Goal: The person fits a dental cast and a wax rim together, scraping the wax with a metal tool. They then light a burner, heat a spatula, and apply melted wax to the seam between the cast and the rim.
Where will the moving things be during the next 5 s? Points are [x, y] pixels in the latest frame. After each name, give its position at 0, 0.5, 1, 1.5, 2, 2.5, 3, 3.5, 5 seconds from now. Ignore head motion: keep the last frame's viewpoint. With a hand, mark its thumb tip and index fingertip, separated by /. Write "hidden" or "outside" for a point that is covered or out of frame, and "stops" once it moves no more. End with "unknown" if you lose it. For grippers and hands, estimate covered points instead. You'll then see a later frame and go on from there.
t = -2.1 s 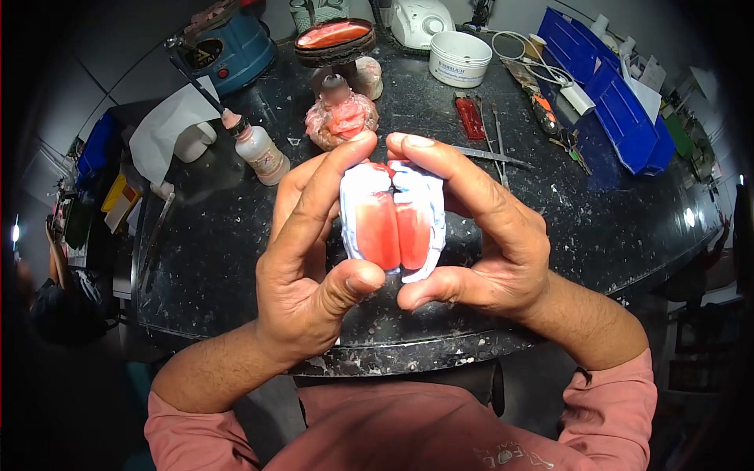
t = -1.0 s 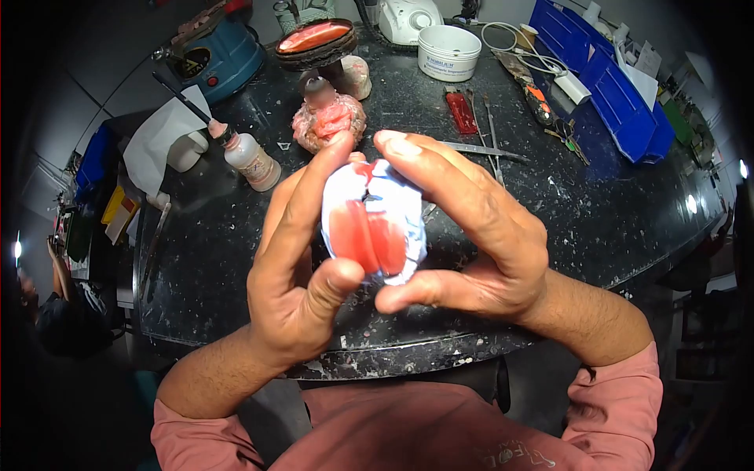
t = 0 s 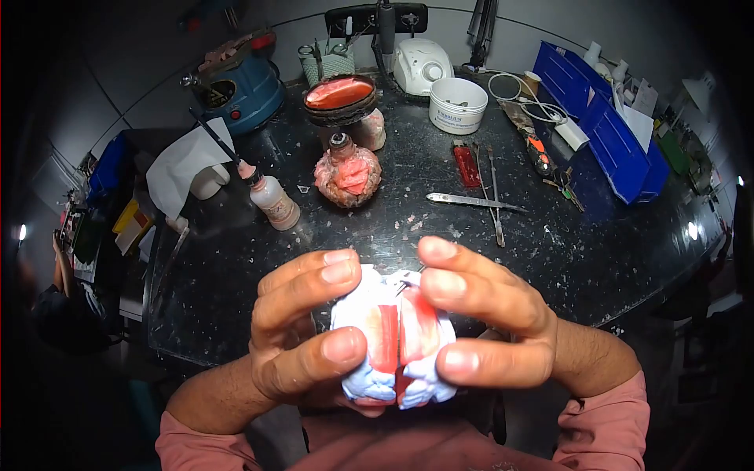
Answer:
upper dental cast with red wax palate and rim: [369, 330] [372, 327] [371, 302] [354, 265] [393, 276] [399, 275] [399, 268] [393, 270] [371, 234]
lower U-shaped dental cast with red wax rim: [424, 341] [421, 334] [419, 313] [389, 292] [412, 317] [414, 315] [410, 306] [404, 310] [394, 250]
left hand: [386, 388]/[366, 342] [397, 413]/[368, 327] [393, 387]/[358, 268] [421, 376]/[326, 211] [379, 333]/[391, 248] [380, 325]/[380, 239] [376, 312]/[377, 225] [393, 342]/[377, 242] [355, 257]/[357, 214]
right hand: [429, 367]/[437, 367] [422, 360]/[427, 340] [410, 363]/[419, 294] [386, 342]/[406, 274] [430, 327]/[407, 232] [429, 318]/[424, 239] [426, 313]/[413, 232] [430, 326]/[405, 232] [425, 256]/[427, 226]

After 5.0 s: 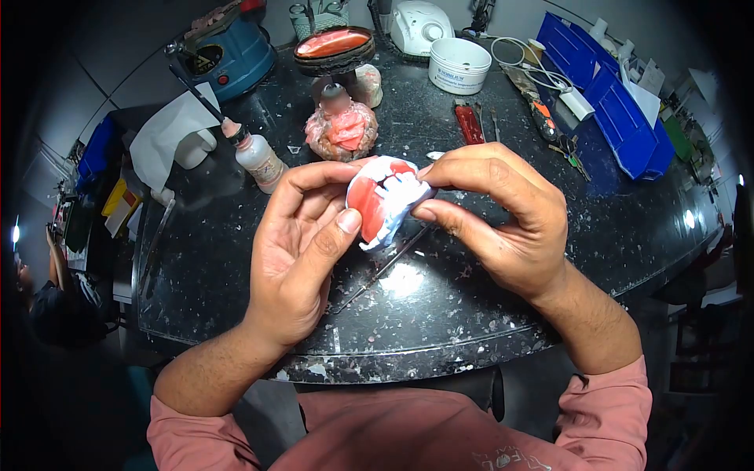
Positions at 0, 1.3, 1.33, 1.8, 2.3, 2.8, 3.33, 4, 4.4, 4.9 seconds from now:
upper dental cast with red wax palate and rim: [368, 188] [375, 195] [379, 198] [401, 238] [409, 247] [408, 271] [406, 265] [388, 230] [360, 204] [364, 203]
lower U-shaped dental cast with red wax rim: [395, 206] [401, 235] [405, 238] [423, 279] [420, 291] [426, 308] [422, 304] [405, 268] [389, 213] [396, 211]
left hand: [350, 214]/[352, 167] [388, 279]/[336, 185] [386, 280]/[336, 187] [395, 312]/[359, 220] [396, 317]/[378, 215] [392, 328]/[382, 228] [395, 326]/[384, 232] [389, 294]/[376, 206] [330, 198]/[377, 165] [362, 209]/[368, 160]
right hand: [429, 214]/[432, 179] [436, 232]/[440, 177] [438, 233]/[443, 169] [445, 287]/[434, 195] [445, 291]/[426, 199] [448, 301]/[425, 222] [442, 293]/[428, 226] [436, 258]/[418, 197] [415, 214]/[413, 176] [395, 256]/[390, 170]

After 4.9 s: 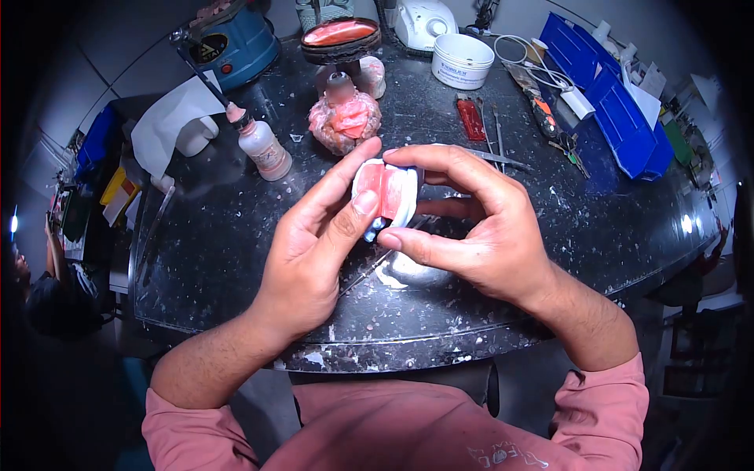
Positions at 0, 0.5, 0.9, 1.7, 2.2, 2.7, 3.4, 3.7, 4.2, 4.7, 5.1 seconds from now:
upper dental cast with red wax palate and rim: [368, 188] [354, 186] [340, 198] [335, 199] [334, 195] [325, 200] [329, 203] [360, 211] [386, 237] [376, 229] [317, 218]
lower U-shaped dental cast with red wax rim: [399, 197] [459, 121] [454, 143] [451, 153] [443, 152] [436, 162] [457, 160] [459, 159] [462, 158] stops
double-ended metal wax knife: [375, 266] [375, 266] [375, 266] [375, 266] [375, 266] [375, 266] [375, 266] [375, 266] [385, 249] [394, 237] [399, 228]
left hand: [366, 192]/[372, 147] [304, 162]/[366, 142] [294, 155]/[359, 159] [292, 158]/[353, 161] [277, 154]/[352, 153] [310, 181]/[336, 154] [321, 206]/[354, 151] [360, 212]/[368, 168] [366, 231]/[373, 172] [332, 199]/[416, 186] [278, 176]/[340, 160]
right hand: [397, 241]/[394, 156] [513, 109]/[435, 99] [486, 113]/[422, 113] [483, 124]/[417, 116] [476, 126]/[418, 115] [457, 142]/[419, 130] [462, 141]/[458, 122] [402, 225]/[405, 170] [409, 230]/[407, 192] [413, 225]/[409, 161] [427, 214]/[426, 200]

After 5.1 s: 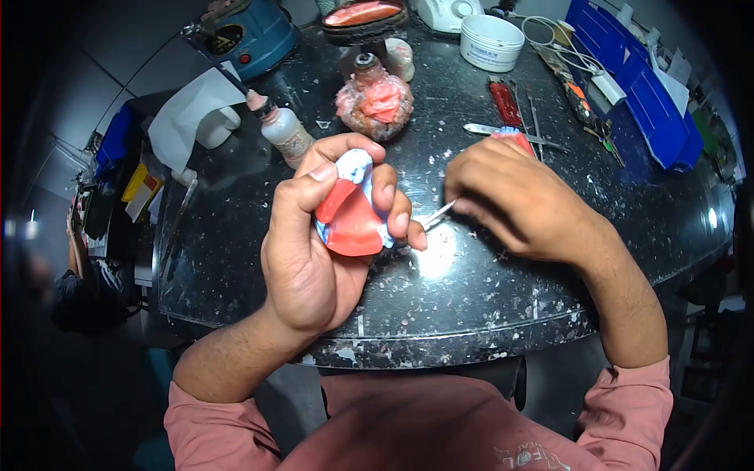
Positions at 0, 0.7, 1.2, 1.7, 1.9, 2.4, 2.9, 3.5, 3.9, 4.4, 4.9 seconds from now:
upper dental cast with red wax palate and rim: [351, 210] [394, 242] [397, 242] [394, 238] stops
double-ended metal wax knife: [436, 218] [532, 288] [486, 314] [474, 315] [473, 314] [480, 306] [484, 306] [489, 304] [498, 299] [503, 301] [520, 299]
left hand: [306, 164]/[374, 146] [417, 240]/[416, 180] [425, 254]/[414, 188] [420, 245]/[410, 192] [419, 246]/[410, 194] [408, 242]/[412, 200] [421, 250]/[408, 198] [423, 252]/[411, 199] [421, 249]/[414, 198] [420, 253]/[405, 193] [426, 257]/[408, 193]
right hand: [466, 203]/[465, 188] [474, 286]/[465, 258] [441, 309]/[436, 303] [441, 306]/[417, 295] [438, 302]/[408, 276] [441, 294]/[413, 271] [442, 298]/[421, 284] [445, 294]/[432, 290] [443, 295]/[433, 291] [439, 293]/[431, 293] [450, 282]/[435, 279]

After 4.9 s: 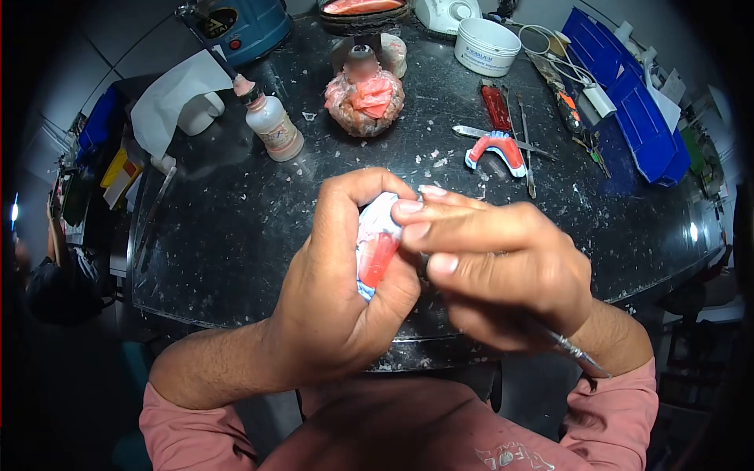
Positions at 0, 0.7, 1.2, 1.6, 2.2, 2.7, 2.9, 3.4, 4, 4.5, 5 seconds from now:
upper dental cast with red wax palate and rim: [377, 243] [402, 236] [401, 238] [402, 249] [403, 257] [392, 252] [393, 255] stops
double-ended metal wax knife: [512, 306] [621, 232] [628, 143] [584, 176] [508, 271] [487, 304] [495, 290] [501, 286] [503, 306] stops
left hand: [414, 258]/[397, 191] [443, 306]/[413, 155] [425, 294]/[401, 170] [424, 309]/[399, 188] [430, 313]/[412, 180] [430, 321]/[414, 188] [442, 325]/[413, 194] [442, 323]/[407, 194] [439, 335]/[409, 200] stops
right hand: [438, 285]/[427, 283] [566, 179]/[517, 150] [620, 143]/[539, 122] [576, 181]/[569, 142] [472, 271]/[469, 274] [444, 308]/[446, 310] [443, 313]/[451, 303] [449, 312]/[457, 296] [451, 320]/[456, 310] [456, 307]/[470, 296] [450, 321]/[459, 309]

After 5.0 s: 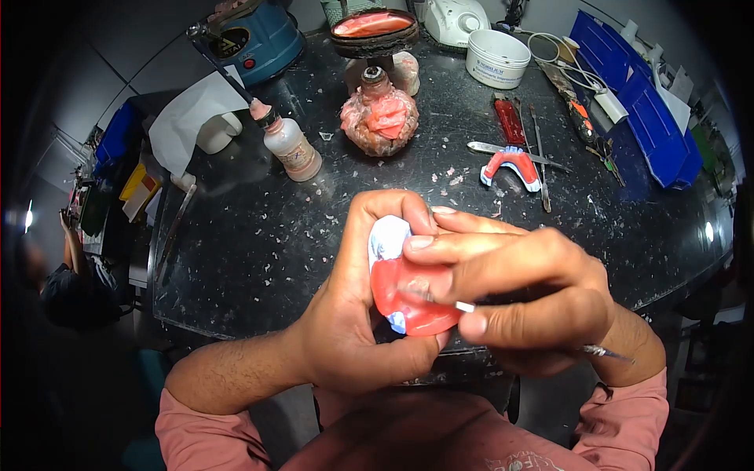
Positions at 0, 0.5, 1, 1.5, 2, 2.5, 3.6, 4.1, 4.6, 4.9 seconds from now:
upper dental cast with red wax palate and rim: [404, 279] [407, 280] [405, 282] [402, 258] [365, 248] [355, 250] [346, 258] [346, 251] [347, 257] [351, 261]
double-ended metal wax knife: [512, 321] [499, 311] [515, 316] [565, 251] [528, 316] [508, 335] [492, 351] [459, 360] [475, 354] [517, 318]
left hand: [448, 349]/[420, 221] [446, 338]/[422, 220] [451, 359]/[428, 223] [456, 323]/[392, 213] [430, 287]/[355, 212] [435, 276]/[340, 202] [427, 288]/[336, 213] [426, 269]/[326, 208] [422, 284]/[325, 210] [418, 286]/[328, 217]
right hand: [462, 340]/[469, 331] [458, 343]/[471, 329] [467, 337]/[480, 330] [524, 272]/[546, 244] [488, 308]/[494, 305] [460, 336]/[458, 328] [451, 358]/[440, 335] [433, 359]/[421, 352] [454, 349]/[457, 334] [458, 361]/[461, 326]

